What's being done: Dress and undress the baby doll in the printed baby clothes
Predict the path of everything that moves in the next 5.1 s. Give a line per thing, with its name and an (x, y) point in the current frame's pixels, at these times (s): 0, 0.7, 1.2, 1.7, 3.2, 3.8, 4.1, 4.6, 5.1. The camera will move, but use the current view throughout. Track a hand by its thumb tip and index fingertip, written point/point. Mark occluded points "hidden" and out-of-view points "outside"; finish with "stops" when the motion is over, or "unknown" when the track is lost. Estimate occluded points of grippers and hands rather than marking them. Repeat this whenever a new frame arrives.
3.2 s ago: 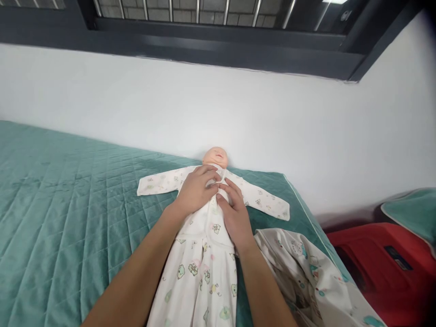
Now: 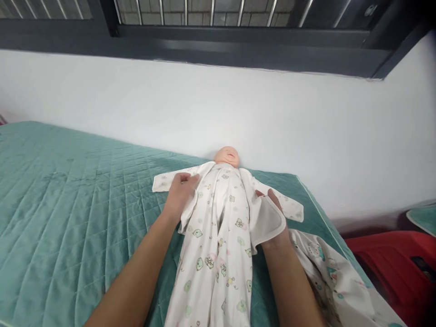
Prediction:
baby doll: (221, 198) (221, 198) (221, 198) (221, 198) (219, 196) (229, 198) (231, 198) (227, 199) (226, 196)
white baby shirt with faint print: (253, 204) (254, 203) (253, 186) (254, 187) (185, 203) (192, 203) (192, 203) (189, 205) (186, 202)
left hand: (196, 174)/(192, 178) (178, 178)/(177, 180) (197, 175)/(198, 167) (184, 174)/(191, 164) (190, 179)/(193, 169) (183, 180)/(184, 175) (180, 178)/(180, 174) (185, 178)/(187, 171) (182, 177)/(183, 174)
right hand: (267, 189)/(253, 193) (265, 199)/(263, 195) (252, 203)/(251, 186) (261, 200)/(260, 184) (193, 178)/(193, 171) (210, 170)/(206, 167) (210, 170)/(207, 166) (199, 174)/(198, 166) (251, 182)/(249, 176)

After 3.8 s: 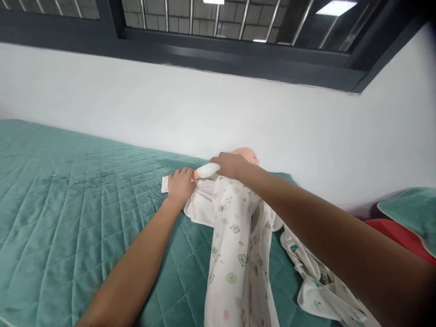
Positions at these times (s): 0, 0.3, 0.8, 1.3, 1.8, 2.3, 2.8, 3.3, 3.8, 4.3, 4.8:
baby doll: (237, 196) (239, 196) (234, 197) (232, 194) (232, 194) (226, 186) (222, 180) (218, 183) (213, 174) (211, 178) (214, 187)
white baby shirt with faint print: (202, 202) (203, 202) (200, 204) (197, 202) (268, 207) (269, 209) (269, 208) (266, 209) (262, 209) (266, 207) (186, 195)
left hand: (192, 180)/(192, 176) (190, 178)/(189, 175) (194, 179)/(196, 171) (191, 177)/(192, 174) (232, 172)/(235, 170) (262, 191)/(262, 189) (258, 189)/(259, 187) (264, 193)/(263, 191) (258, 182)/(256, 180) (262, 183)/(259, 181) (263, 188)/(260, 183)
right hand: (220, 170)/(215, 168) (220, 170)/(216, 166) (209, 174)/(207, 167) (256, 181)/(253, 175) (268, 182)/(264, 179) (268, 185)/(265, 184) (277, 186)/(273, 187) (277, 185)/(273, 186) (283, 186)/(278, 186) (286, 183)/(282, 182) (290, 184)/(292, 183)

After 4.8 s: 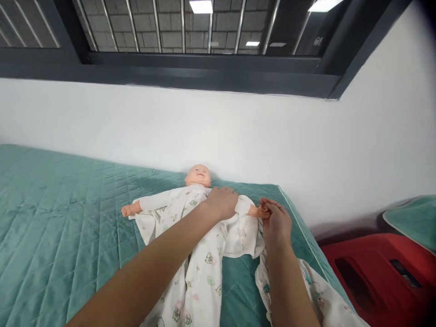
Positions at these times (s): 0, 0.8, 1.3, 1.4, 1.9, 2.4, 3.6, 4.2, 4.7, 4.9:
baby doll: (192, 204) (202, 203) stops
baby pants with green print: (194, 277) (186, 262) (182, 275) (182, 276) (179, 299) (178, 326) (181, 309) outside outside (174, 326)
left hand: (234, 210)/(234, 202) (195, 215)/(197, 196) (191, 204)/(193, 205) (189, 206)/(192, 205) (193, 206)/(189, 208) (165, 252)/(166, 244) (173, 237)/(171, 233) (165, 295)/(160, 272) (166, 283)/(167, 268) (168, 268)/(169, 257)
right hand: (265, 204)/(269, 201) (199, 210)/(203, 193) (195, 214)/(200, 209) (195, 214)/(199, 213) (194, 216)/(209, 231) (192, 228)/(207, 240) (200, 270)/(211, 247) (198, 291)/(209, 290) (189, 318)/(201, 305) (186, 308)/(200, 286)

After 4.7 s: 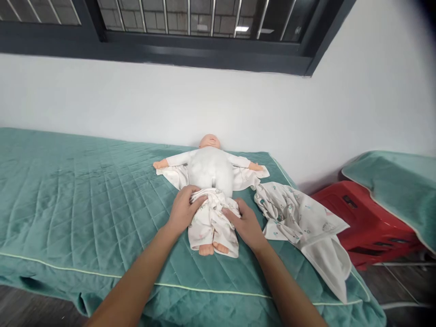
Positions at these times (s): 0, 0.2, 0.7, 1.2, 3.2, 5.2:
baby doll: (211, 171) (211, 171) (211, 171) (211, 171) (211, 171) (157, 153)
baby pants with green print: (213, 221) (213, 217) (213, 220) (211, 225) hidden (159, 195)
left hand: (204, 196)/(201, 192) (204, 188)/(201, 187) (204, 226)/(195, 209) (202, 223)/(197, 213) unknown
right hand: (223, 207)/(227, 208) (220, 204)/(224, 199) (222, 201)/(226, 203) (221, 251)/(222, 225) unknown

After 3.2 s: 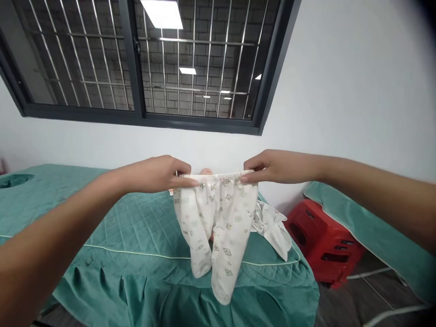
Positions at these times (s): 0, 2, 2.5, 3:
baby doll: (207, 173) (171, 179) (157, 181) (157, 181)
white baby shirt with faint print: (226, 195) (226, 195) (226, 195) (205, 193)
baby pants with green print: (217, 223) (177, 204) (177, 204) (188, 224)
left hand: (198, 184)/(179, 187) (163, 174)/(166, 181) (152, 180)/(149, 182) (191, 208)/(195, 207)
right hand: (242, 180)/(253, 183) (174, 164)/(173, 166) (182, 172)/(186, 177) (201, 180)/(200, 183)

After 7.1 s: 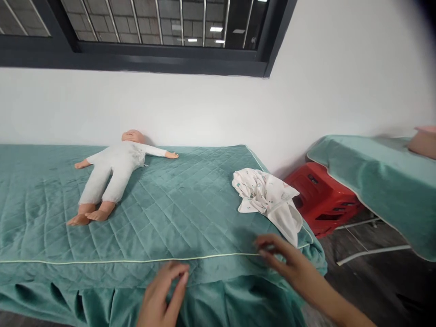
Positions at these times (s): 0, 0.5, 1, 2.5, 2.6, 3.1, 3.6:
white baby shirt with teal print: (277, 202) (273, 202) (215, 193) (199, 209) (201, 209) (188, 208) (191, 202)
crumpled white printed baby garment: (250, 186) (248, 185) hidden hidden hidden (194, 187) (256, 169)
left hand: (184, 277)/(189, 269) (194, 194)/(195, 195) unknown
right hand: (260, 250)/(256, 245) (269, 178)/(265, 180) (179, 217)/(169, 217) (227, 182)/(234, 190) (225, 168)/(230, 176) (192, 188)/(191, 177) (259, 167)/(267, 158)

